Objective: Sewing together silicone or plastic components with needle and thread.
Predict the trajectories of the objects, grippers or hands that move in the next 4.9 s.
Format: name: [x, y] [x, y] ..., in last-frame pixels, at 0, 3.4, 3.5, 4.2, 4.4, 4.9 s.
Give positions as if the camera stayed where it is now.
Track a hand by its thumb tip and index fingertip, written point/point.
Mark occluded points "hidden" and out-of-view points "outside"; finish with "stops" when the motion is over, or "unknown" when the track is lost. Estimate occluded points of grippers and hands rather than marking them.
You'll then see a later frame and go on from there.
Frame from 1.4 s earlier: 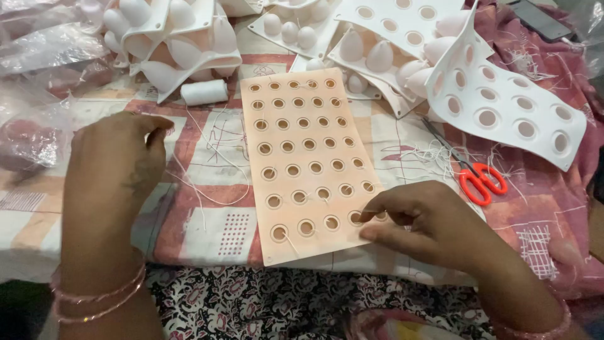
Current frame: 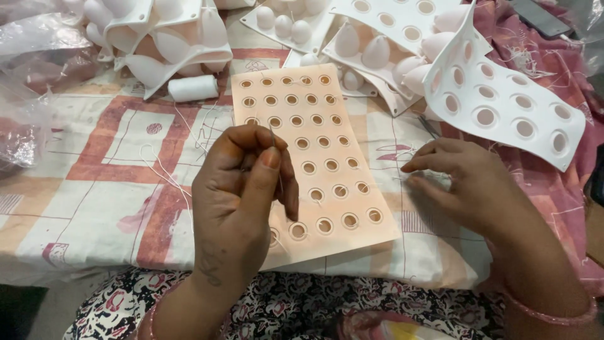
sewing needle: [275, 144] [381, 192] [378, 187] [386, 201] stops
left hand: [273, 156]/[279, 144] [363, 213]/[368, 190] [370, 219]/[375, 196] [380, 235]/[383, 217] stops

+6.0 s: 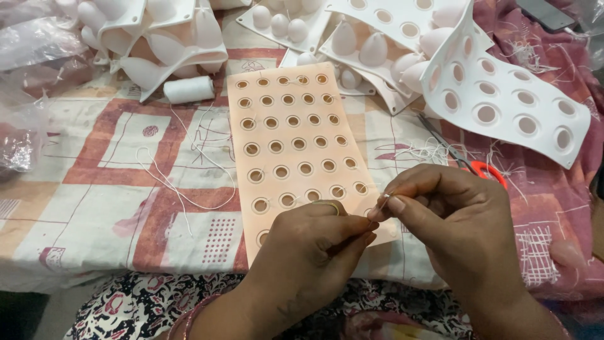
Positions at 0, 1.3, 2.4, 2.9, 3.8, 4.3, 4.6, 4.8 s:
peach silicone mold: [302, 158] [302, 158] [302, 158] [302, 158] [302, 158] [304, 163] [310, 147] [312, 133]
sewing needle: [379, 208] [346, 209] [356, 194] [413, 166] [402, 164] [407, 175] hidden hidden
piece of white thread: [386, 196] [337, 239] [407, 193] [474, 150] [443, 134] [430, 138] hidden hidden
left hand: [371, 237]/[381, 220] [346, 200]/[338, 191] [338, 200]/[335, 191] [246, 134]/[245, 118] [301, 281]/[285, 168] [239, 195]/[286, 176] [286, 170]/[290, 158] [290, 137]/[279, 160]
right hand: [392, 202]/[392, 197] [362, 219]/[360, 203] [372, 202]/[364, 185] [428, 168]/[427, 155] [415, 158]/[425, 143] [407, 179]/[410, 166] [440, 189]/[450, 172] [391, 235]/[394, 221]

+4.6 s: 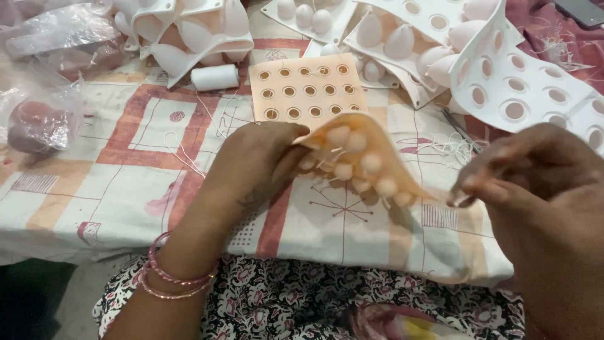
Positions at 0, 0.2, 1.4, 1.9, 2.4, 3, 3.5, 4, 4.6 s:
peach silicone mold: [335, 137] [338, 123] [328, 124] [336, 123] [351, 139] [353, 153] [344, 156] [353, 160] [353, 160]
sewing needle: hidden hidden [343, 200] [345, 198] [347, 146] [356, 159] [359, 179] hidden hidden
piece of white thread: hidden hidden [355, 238] [358, 230] [377, 223] hidden hidden hidden hidden
left hand: [307, 159]/[311, 148] [314, 127]/[301, 149] [307, 122]/[316, 147] [342, 161]/[332, 150] [346, 200]/[357, 153] [334, 203]/[357, 170] [317, 254]/[358, 181] [333, 220]/[359, 185] [344, 194]/[343, 181]
right hand: [469, 184]/[481, 168] [414, 229]/[417, 215] [352, 232]/[350, 227] [352, 215]/[347, 212] [364, 191]/[365, 163] [467, 196]/[473, 193] [364, 189]/[359, 172] [349, 196]/[346, 179] [361, 178]/[365, 178]

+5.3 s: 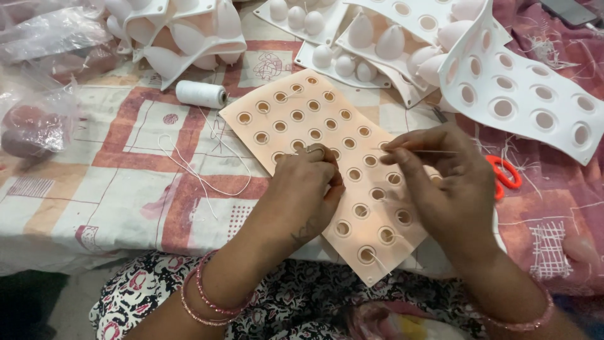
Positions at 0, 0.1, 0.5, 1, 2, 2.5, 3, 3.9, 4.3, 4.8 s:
peach silicone mold: [347, 164] [347, 164] [347, 164] [353, 161] [335, 147] [342, 149] [341, 149] [343, 154] [340, 149] [341, 129]
red-handled scissors: [498, 172] [498, 172] [498, 172] [498, 172] [498, 172] [498, 172] [498, 172] [498, 172] [477, 166] [479, 201]
sewing needle: [392, 150] [410, 141] [463, 130] [498, 150] hidden hidden hidden hidden hidden hidden
piece of white thread: [429, 151] [451, 143] [507, 124] [532, 105] hidden hidden hidden hidden hidden hidden
left hand: [340, 188]/[337, 185] [337, 187]/[334, 170] [341, 226]/[344, 193] [331, 216]/[353, 182] [335, 163]/[329, 171] [332, 207]/[337, 143] [333, 198]/[336, 153] [337, 191]/[334, 166] [343, 183]/[328, 167] [342, 151]/[326, 157]
right hand: [397, 155]/[401, 149] [422, 144]/[428, 139] [473, 127]/[482, 123] [517, 134]/[521, 130] [361, 190]/[364, 183] [357, 206]/[350, 188] [358, 210]/[352, 189] [439, 218]/[439, 210] [485, 186]/[503, 178] unknown

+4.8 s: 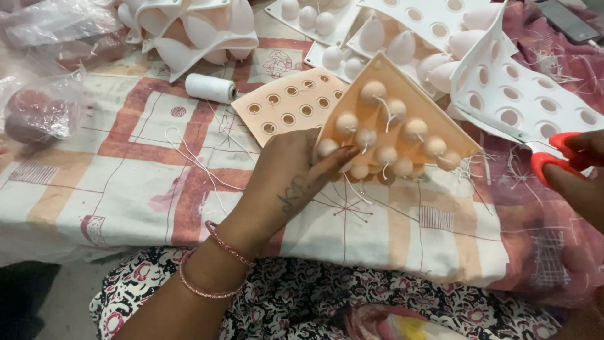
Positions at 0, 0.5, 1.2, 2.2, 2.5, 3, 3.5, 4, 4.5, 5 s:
red-handled scissors: [487, 207] [492, 251] [431, 209] [433, 205] [432, 204] [431, 204] [433, 204] [436, 214] [433, 221] [410, 201]
left hand: [359, 150]/[340, 155] [357, 155]/[337, 169] [360, 160]/[329, 175] [360, 160]/[334, 174] [361, 158]/[336, 173] [361, 159]/[334, 173] [362, 160]/[335, 174] [362, 159]/[334, 175] [362, 162]/[337, 176] [363, 161]/[332, 174]

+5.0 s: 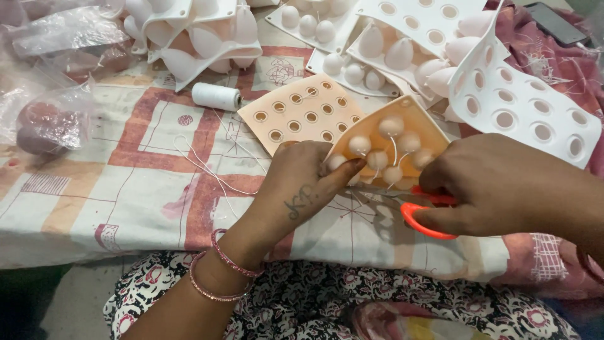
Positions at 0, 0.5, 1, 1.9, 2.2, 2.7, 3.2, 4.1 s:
peach silicone mold: [361, 138] [363, 138] [363, 139] [365, 136] [362, 134] [361, 134] [364, 134] [350, 173]
red-handled scissors: [408, 201] [406, 201] [416, 205] [476, 158] [470, 163] stops
left hand: [362, 164]/[331, 177] [364, 163]/[335, 177] [362, 163]/[334, 176] [360, 159]/[338, 172] [359, 154]/[341, 166] [357, 152]/[337, 164] [357, 154]/[337, 169] [314, 233]/[354, 197]
right hand: [417, 217]/[460, 199] [413, 214]/[470, 203] [419, 224]/[451, 211] [473, 158]/[479, 150] [478, 149]/[495, 145] [344, 207]/[356, 210] [419, 218]/[421, 203] [487, 224]/[484, 210]

